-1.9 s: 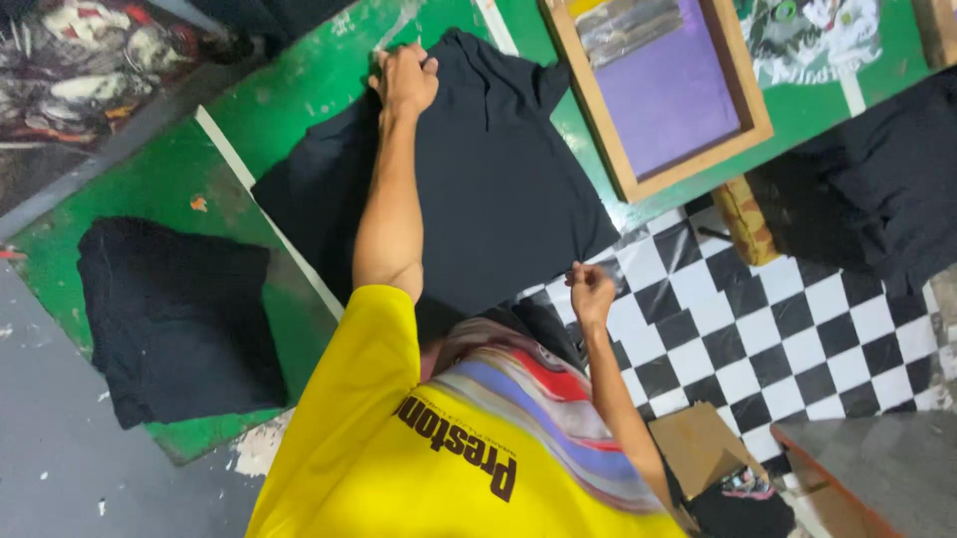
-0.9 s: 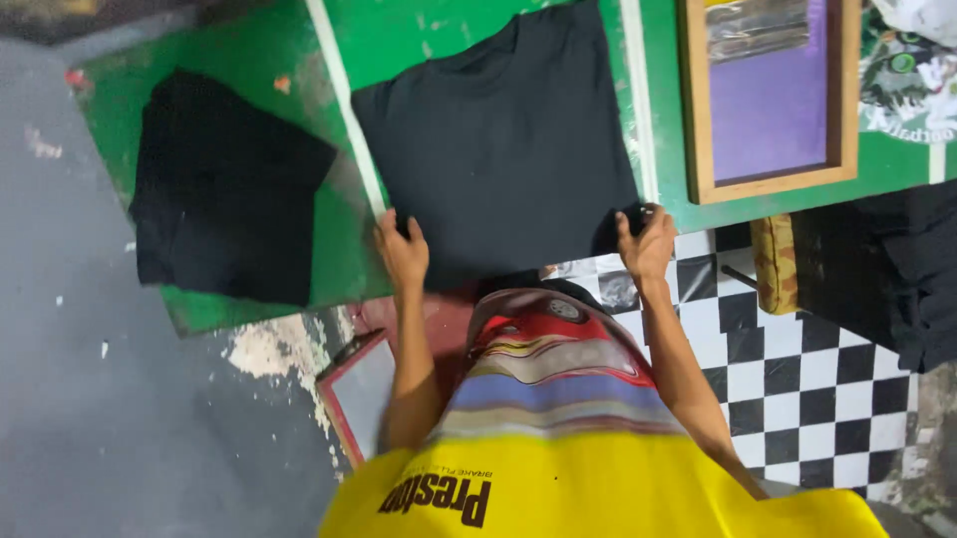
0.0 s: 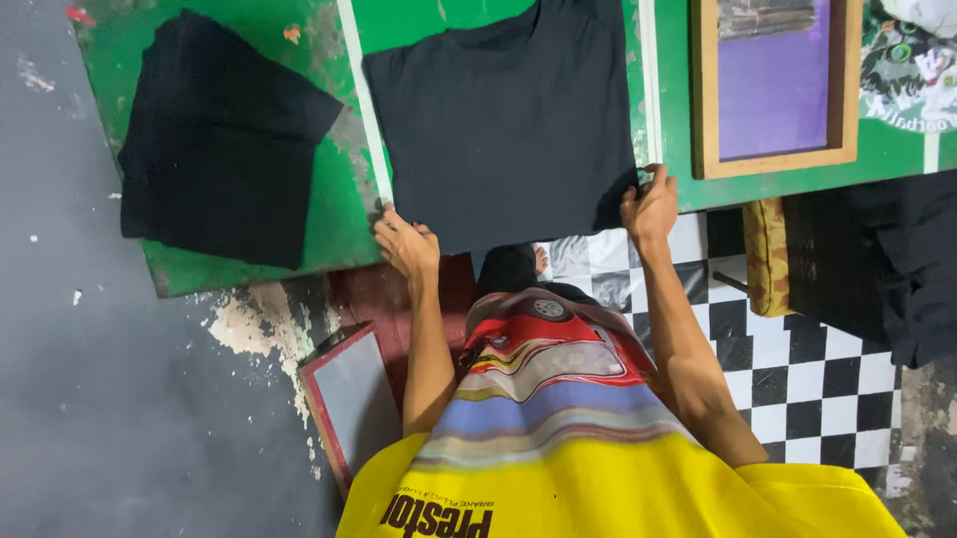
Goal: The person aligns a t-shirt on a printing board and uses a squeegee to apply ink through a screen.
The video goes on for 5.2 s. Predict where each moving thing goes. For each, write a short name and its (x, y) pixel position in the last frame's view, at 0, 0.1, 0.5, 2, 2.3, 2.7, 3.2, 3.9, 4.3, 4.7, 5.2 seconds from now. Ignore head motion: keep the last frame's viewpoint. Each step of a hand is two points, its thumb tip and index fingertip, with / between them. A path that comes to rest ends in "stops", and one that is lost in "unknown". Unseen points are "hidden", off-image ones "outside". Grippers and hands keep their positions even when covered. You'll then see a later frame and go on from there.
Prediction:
black t-shirt: (505, 138) (506, 136) (504, 151) (499, 98) (495, 80) (494, 100) (501, 108) (495, 102) stops
small wooden screen frame with purple mesh: (776, 57) (776, 57) (776, 57) (776, 57) (776, 57) (776, 57) (776, 57) (776, 57) (776, 57) (799, 63) (740, 94)
squeegee with yellow blade: (766, 13) (766, 13) (766, 13) (766, 13) (766, 13) (766, 13) (766, 13) (766, 13) (766, 13) (766, 13) (743, 36)
left hand: (419, 222)/(390, 205) (426, 223)/(393, 193) (437, 127)/(420, 101) outside (424, 65)/(396, 43) (407, 207)/(401, 212) (418, 205)/(389, 193) (499, 159)/(488, 151) (726, 86)/(723, 82) (782, 66)/(782, 54) (701, 102)/(677, 95)
right hand: (631, 188)/(649, 166) (626, 182)/(646, 159) (593, 77)/(624, 35) outside (593, 21)/(626, 0) (629, 170)/(628, 176) (625, 168)/(636, 170) (643, 166)/(651, 165) (831, 93)/(833, 96) (878, 66)/(900, 53) (824, 96)/(855, 57)

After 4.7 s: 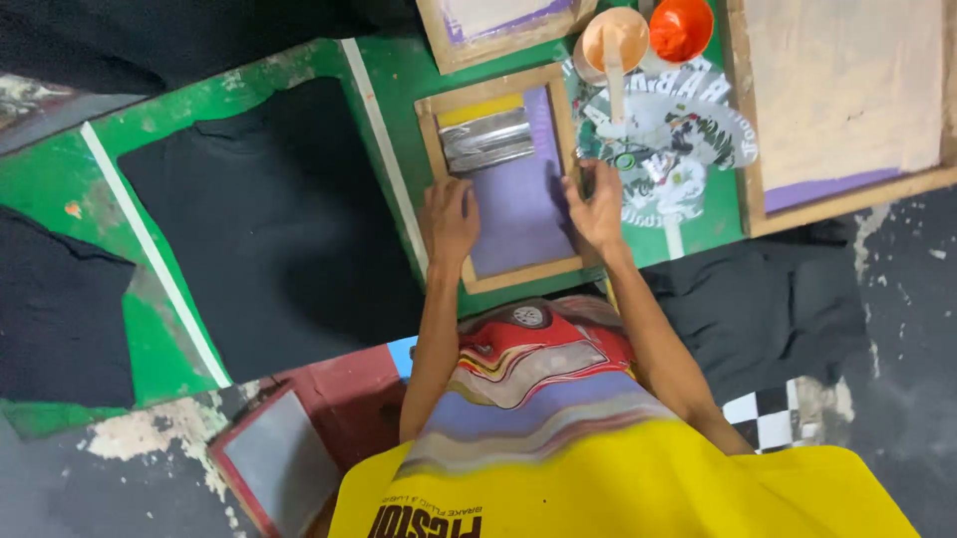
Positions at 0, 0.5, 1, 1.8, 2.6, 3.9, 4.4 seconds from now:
small wooden screen frame with purple mesh: (505, 179) (492, 195) (478, 197) (289, 234) (292, 233) (277, 241) (277, 246)
squeegee with yellow blade: (486, 134) (472, 150) (448, 152) (245, 201) (247, 201) stops
left hand: (470, 194)/(468, 184) (450, 210)/(427, 207) (414, 209)/(398, 206) (220, 257)/(209, 257) (225, 259)/(216, 261) (245, 234)/(231, 193) (238, 223)/(228, 183)
right hand: (566, 179)/(584, 164) (550, 197)/(567, 161) (520, 204)/(539, 178) (303, 243)/(316, 223) (303, 241)/(318, 222) (293, 237)/(287, 214) (294, 239)/(284, 215)

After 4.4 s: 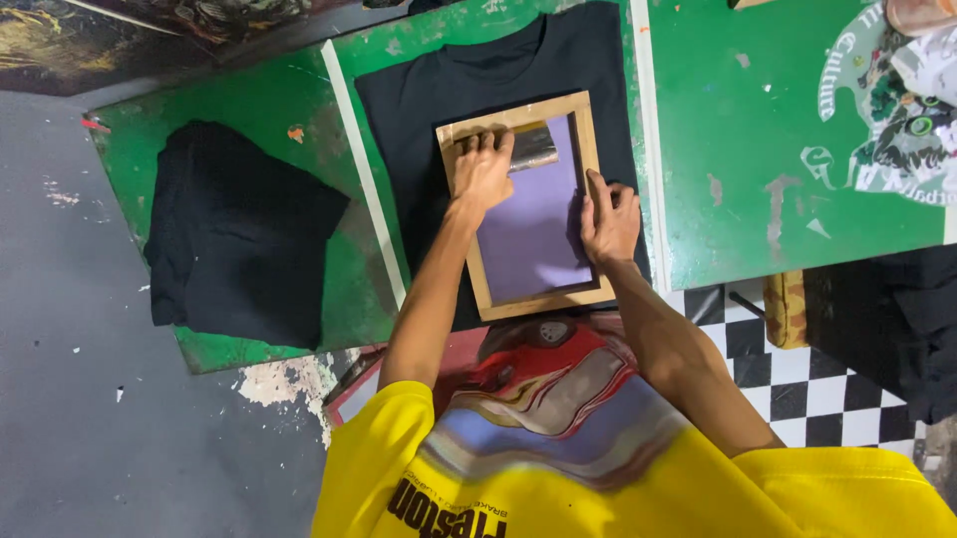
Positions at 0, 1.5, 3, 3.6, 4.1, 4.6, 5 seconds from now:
squeegee with yellow blade: (507, 149) (510, 191) (518, 234) (514, 227) (517, 219) (513, 230) (517, 241)
left hand: (501, 176)/(506, 131) (504, 203)/(510, 170) (514, 251)/(521, 213) (512, 243)/(516, 206) (513, 227)/(516, 194) (511, 242)/(515, 211) (511, 262)/(518, 221)

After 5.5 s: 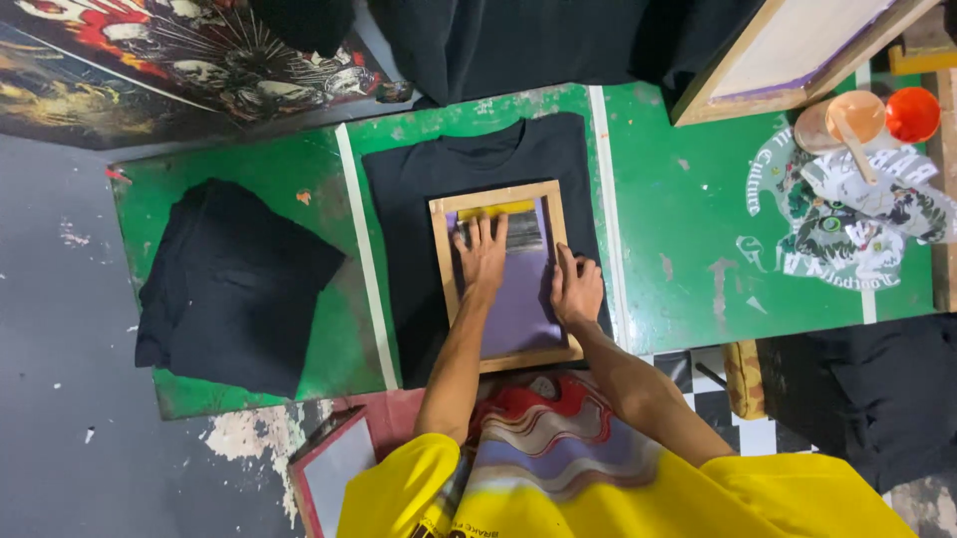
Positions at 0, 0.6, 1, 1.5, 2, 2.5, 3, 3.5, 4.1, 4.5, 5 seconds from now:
left hand: (492, 250)/(499, 215) (502, 342)/(477, 302) (491, 365)/(462, 329) (460, 368)/(459, 344) (458, 368)/(455, 350) (456, 373)/(454, 352) (457, 373)/(455, 352) (466, 365)/(465, 344) (487, 260)/(492, 224) (497, 230)/(507, 203) (511, 250)/(509, 200)
right hand: (558, 268)/(561, 245) (556, 265)/(560, 242) (532, 324)/(542, 285) (543, 362)/(542, 324) (543, 368)/(549, 334) (542, 373)/(554, 338) (542, 375)/(556, 346) (543, 360)/(553, 324) (555, 261)/(562, 246) (560, 259)/(560, 237) (566, 260)/(564, 233)

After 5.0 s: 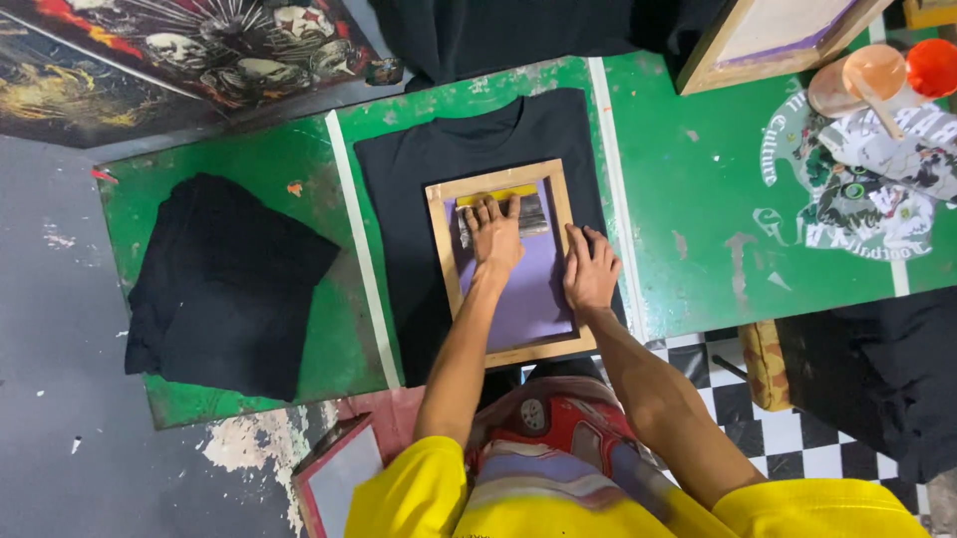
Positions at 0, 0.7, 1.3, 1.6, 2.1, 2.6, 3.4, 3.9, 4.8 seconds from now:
squeegee with yellow blade: (499, 214) (505, 244) (517, 308) (512, 303) (497, 220) (509, 312) (511, 323) (497, 212) (508, 280)
left hand: (516, 246)/(512, 194) (522, 259)/(515, 223) (527, 321)/(529, 281) (526, 319)/(526, 278) (513, 244)/(509, 199) (525, 322)/(525, 290) (519, 335)/(521, 298) (509, 228)/(509, 195) (523, 293)/(518, 251)

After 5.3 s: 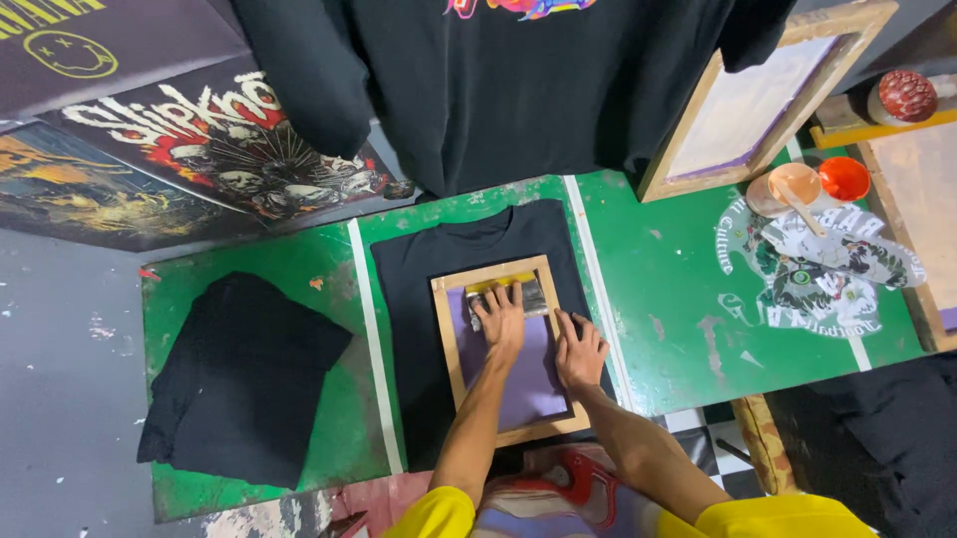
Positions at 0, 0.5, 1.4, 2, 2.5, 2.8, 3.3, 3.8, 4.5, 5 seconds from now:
squeegee with yellow blade: (505, 299) (508, 307) (498, 305) (502, 307) (500, 318) (500, 321) (500, 316) (498, 316) (495, 312) (512, 423)
left hand: (512, 306)/(513, 280) (517, 347)/(515, 287) (506, 436)/(478, 403) (472, 443)/(470, 426) (466, 451)/(456, 420) (465, 453)/(455, 422) (475, 464)/(467, 440) (496, 407)/(483, 368) (508, 329)/(504, 294) (533, 434)/(527, 403)
right hand: (564, 337)/(559, 311) (562, 340)/(559, 313) (555, 456)/(554, 401) (568, 445)/(566, 419) (559, 450)/(568, 418) (560, 452)/(568, 420) (560, 455)/(562, 423) (547, 406)/(555, 373) (556, 355)/(553, 340) (558, 350)/(554, 336)

